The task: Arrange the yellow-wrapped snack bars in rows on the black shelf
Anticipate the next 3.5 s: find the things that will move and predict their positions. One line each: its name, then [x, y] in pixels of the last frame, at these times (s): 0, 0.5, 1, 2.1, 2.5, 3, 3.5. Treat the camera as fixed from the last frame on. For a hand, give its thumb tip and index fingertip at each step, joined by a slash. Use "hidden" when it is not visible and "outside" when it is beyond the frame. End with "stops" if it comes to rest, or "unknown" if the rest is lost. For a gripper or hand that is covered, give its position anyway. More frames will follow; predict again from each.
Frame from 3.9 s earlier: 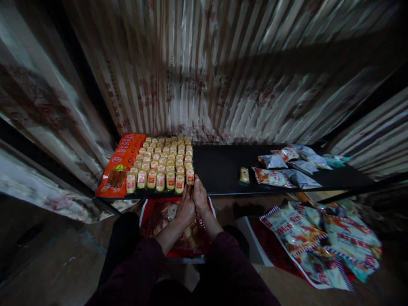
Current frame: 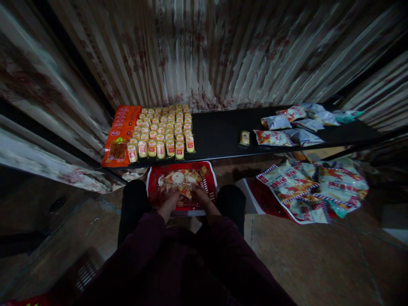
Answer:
yellow-wrapped snack bar with red label: [186, 192] [185, 187] [188, 183] [195, 178] [194, 175] [194, 173] [193, 172]
left hand: [183, 192]/[181, 190] [183, 190]/[180, 187] [185, 187]/[183, 186] [193, 186]/[190, 181] [193, 184]/[190, 179] [193, 181]/[192, 178] [193, 179]/[193, 176]

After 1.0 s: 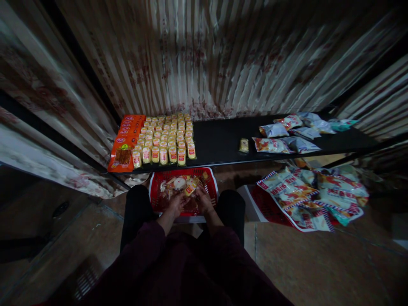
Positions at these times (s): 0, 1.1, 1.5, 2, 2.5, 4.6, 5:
yellow-wrapped snack bar with red label: [189, 189] [196, 184] [195, 181] [195, 178] [194, 177] [190, 179] [192, 184]
left hand: [186, 193]/[184, 191] [194, 191]/[191, 186] [194, 189]/[192, 185] [194, 187]/[193, 184] [195, 184]/[194, 182] unknown

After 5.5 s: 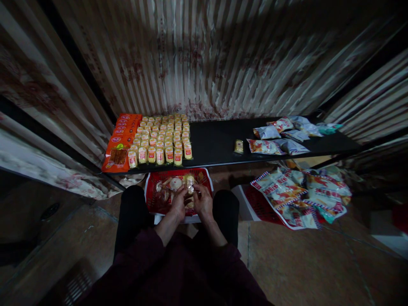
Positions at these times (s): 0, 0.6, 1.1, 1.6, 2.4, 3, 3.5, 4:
yellow-wrapped snack bar with red label: [190, 184] [193, 181] [193, 181] [195, 176] [190, 155] [188, 154] stops
left hand: [188, 189]/[187, 184] [192, 190]/[190, 182] [189, 193]/[191, 182] [189, 189]/[191, 177] [188, 169]/[189, 157] [189, 170]/[192, 159] [188, 170]/[193, 160] [184, 172]/[189, 161]
right hand: [195, 192]/[192, 187] [195, 186]/[191, 186] [195, 187]/[193, 185] [195, 183]/[195, 177] [193, 161]/[192, 157] [193, 161]/[191, 157] [194, 160]/[194, 156] [188, 153]/[189, 145]

